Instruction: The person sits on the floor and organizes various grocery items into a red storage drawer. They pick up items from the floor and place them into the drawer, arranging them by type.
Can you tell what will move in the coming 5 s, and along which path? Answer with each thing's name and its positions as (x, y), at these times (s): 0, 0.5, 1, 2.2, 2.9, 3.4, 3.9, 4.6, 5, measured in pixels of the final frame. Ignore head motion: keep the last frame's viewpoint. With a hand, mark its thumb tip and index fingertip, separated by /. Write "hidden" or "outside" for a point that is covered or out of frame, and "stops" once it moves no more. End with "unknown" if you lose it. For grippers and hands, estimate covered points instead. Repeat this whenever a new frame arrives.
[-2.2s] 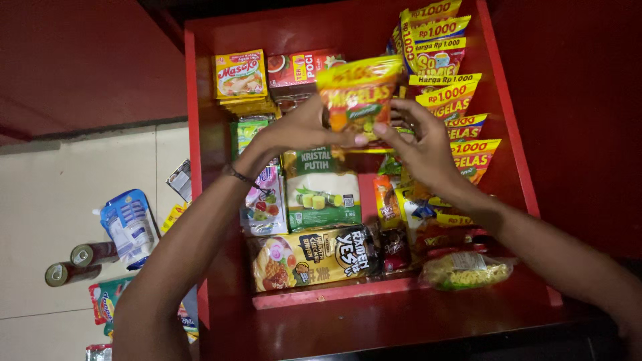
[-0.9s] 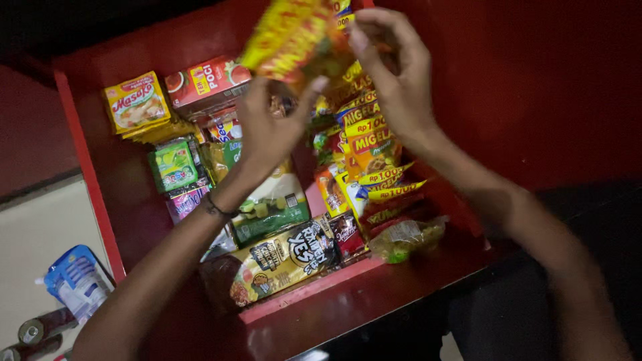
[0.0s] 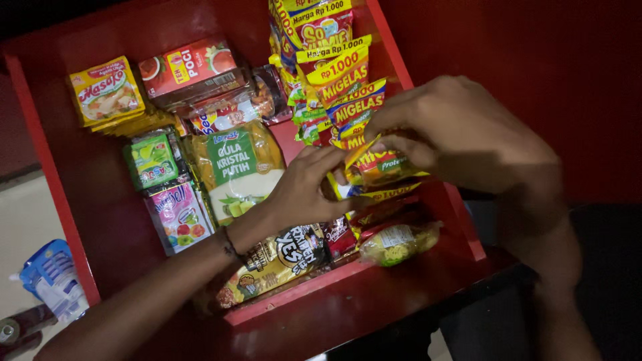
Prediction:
yellow-orange Migelas noodle packet: (381, 163) (385, 170) (369, 178) (327, 238) stops
red Teh Poci tea box: (189, 68) (189, 68) (189, 68) (189, 68) (170, 83) (177, 78) (157, 96) (145, 102) (139, 105)
left hand: (354, 199)/(352, 162) (347, 190)/(343, 189) (347, 200)/(353, 197) (167, 103)/(160, 93) (137, 115)/(125, 96) (139, 108)/(129, 91) (138, 125)/(127, 100) (142, 128)/(122, 103) (144, 129)/(120, 102)
right hand: (388, 150)/(374, 131) (384, 154)/(378, 153) (371, 165)/(363, 157) (275, 111)/(267, 105) (201, 88)/(212, 48) (205, 68)/(234, 66) (211, 98)/(204, 84) (198, 89)/(194, 81) (197, 93)/(190, 85)

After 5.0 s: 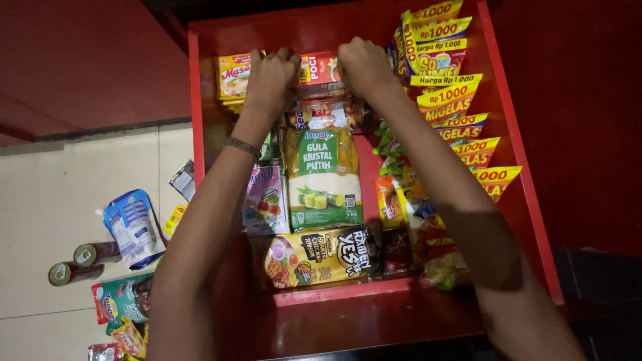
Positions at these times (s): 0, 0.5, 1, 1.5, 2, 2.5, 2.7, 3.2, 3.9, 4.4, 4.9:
red Teh Poci tea box: (316, 71) (315, 73) (315, 72) (316, 73) (307, 74) (300, 76) stops
small green Marimas mango sachet: hidden hidden hidden hidden hidden hidden hidden hidden (113, 239) (287, 58) (331, 90)
green seasoning packet with soup picture: hidden hidden hidden hidden hidden hidden hidden hidden hidden (335, 97) (379, 85)
left hand: (297, 95)/(293, 69) (291, 93)/(293, 69) (294, 95)/(292, 69) (301, 94)/(294, 69) (287, 86)/(293, 69) (56, 224)/(67, 229) (121, 264)/(119, 263) (164, 254)/(158, 252) (123, 230)/(123, 240) (299, 56)/(296, 46) (345, 92)/(340, 80)
right hand: (346, 78)/(344, 71) (345, 80)/(343, 72) (344, 76)/(343, 70) (345, 77)/(344, 72) (342, 80)/(345, 77) (153, 166)/(167, 151) (81, 227)/(84, 208) (157, 183)/(161, 164) (149, 193)/(145, 179) (333, 88)/(333, 72) (393, 103)/(392, 90)

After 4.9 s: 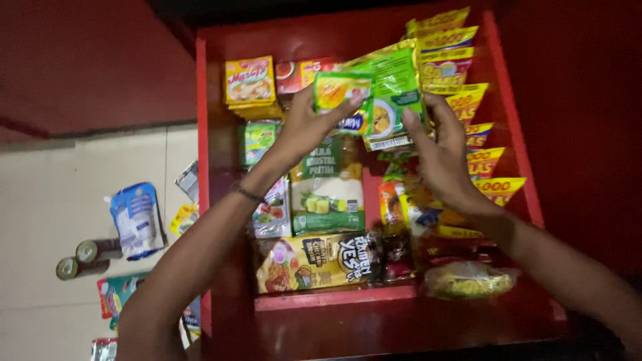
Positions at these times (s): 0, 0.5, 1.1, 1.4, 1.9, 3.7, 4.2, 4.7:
small green Marimas mango sachet: (342, 102) (341, 92) (371, 102) (379, 101) (375, 107) hidden hidden (295, 73)
green seasoning packet with soup picture: (391, 97) (377, 91) (378, 107) (384, 99) (397, 105) (271, 175) (249, 201) (249, 201)
left hand: (357, 106)/(351, 92) (362, 89)/(359, 74) (374, 105)/(375, 87) (378, 110)/(380, 96) (372, 122)/(353, 81) unknown
right hand: (406, 117)/(405, 102) (375, 135)/(379, 98) (389, 122)/(389, 102) (392, 122)/(406, 95) (390, 130)/(397, 119) (286, 175)/(297, 144) (299, 149)/(317, 119) (328, 86)/(331, 85)

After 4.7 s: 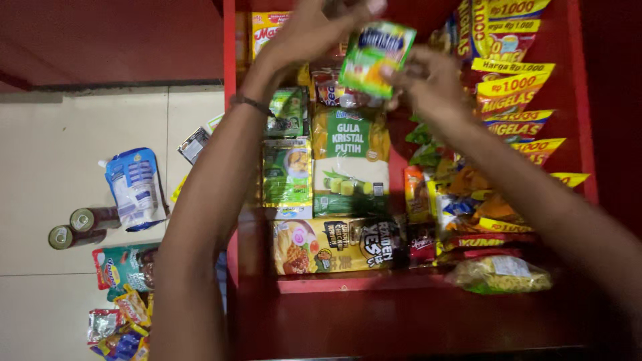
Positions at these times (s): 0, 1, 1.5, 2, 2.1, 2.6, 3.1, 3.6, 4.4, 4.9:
red Teh Poci tea box: (368, 56) (368, 56) (368, 56) (368, 56) (368, 56) (368, 56) (368, 56) (336, 56) (341, 62) (347, 69)
small green Marimas mango sachet: (377, 59) (284, 121) (288, 117) (282, 111) (281, 111) (290, 112) (299, 168) stops
right hand: (386, 75)/(386, 73) (308, 162)/(304, 154) (306, 166)/(306, 151) (269, 166)/(271, 123) (267, 165)/(272, 122) (270, 162)/(275, 120) (335, 123)/(334, 118) (378, 68)/(370, 61) (386, 78)/(379, 61) (370, 75)/(367, 74)

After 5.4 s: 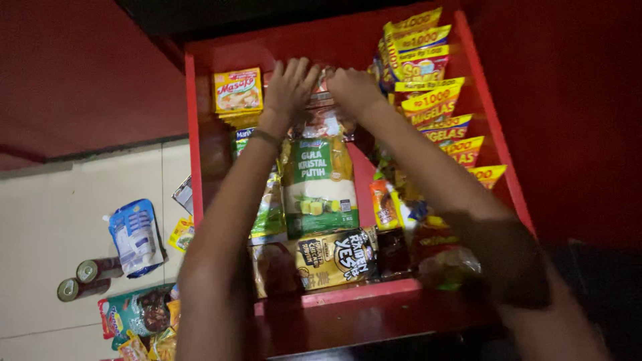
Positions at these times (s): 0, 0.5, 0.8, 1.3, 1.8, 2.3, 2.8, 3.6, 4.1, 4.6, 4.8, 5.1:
red Teh Poci tea box: (319, 84) (303, 93) (308, 88) (317, 82) (320, 78) (324, 78) (330, 83) (330, 80) (330, 82) (334, 80) (339, 74) (307, 106)
left hand: (311, 97)/(312, 61) (269, 122)/(268, 77) (258, 113)/(258, 71) (272, 113)/(280, 82) (275, 92)/(286, 67) (285, 96)/(294, 65) (304, 101)/(314, 81) (308, 92)/(315, 77) (309, 102)/(315, 88) (314, 111)/(314, 85) (330, 108)/(324, 75) (148, 120)/(137, 95)
right hand: (340, 98)/(333, 76) (335, 126)/(335, 106) (368, 116)/(338, 91) (361, 117)/(348, 90) (368, 114)/(349, 87) (369, 114)/(354, 89) (367, 106)/(365, 88) (359, 104)/(359, 90) (367, 100)/(357, 69) (361, 112)/(355, 82) (361, 99)/(357, 72) (300, 113)/(290, 93)

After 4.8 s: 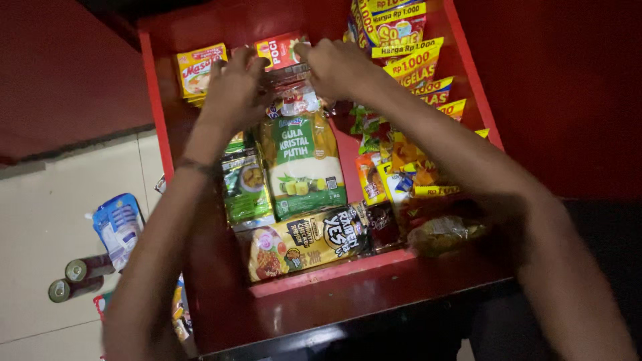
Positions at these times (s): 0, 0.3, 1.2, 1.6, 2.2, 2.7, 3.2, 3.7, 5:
red Teh Poci tea box: (278, 54) (245, 93) stops
teal Sedaap soy sauce pouch: (90, 317) (90, 317) (113, 291) (116, 293) (88, 291) (71, 305) stops
small red sachet: hidden hidden (171, 265) (171, 265) (171, 265) (177, 267) (154, 255) (70, 140) (321, 109)
small blue sachet: hidden hidden (145, 283) (145, 283) (145, 283) (146, 282) (146, 281) (97, 139) (229, 20)
left hand: (277, 92)/(265, 58) (74, 131)/(53, 104) (55, 325)/(31, 337) (57, 305)/(53, 312) (58, 299)/(37, 310) (169, 266)/(156, 260) (146, 260)/(140, 263) (79, 162)/(69, 156) (230, 5)/(225, 5)
right hand: (309, 79)/(300, 51) (242, 101)/(227, 81) (151, 200)/(136, 187) (152, 206)/(139, 194) (143, 208)/(131, 195) (139, 206)/(127, 193) (142, 209)/(133, 195) (146, 155)/(144, 141) (339, 106)/(336, 101)

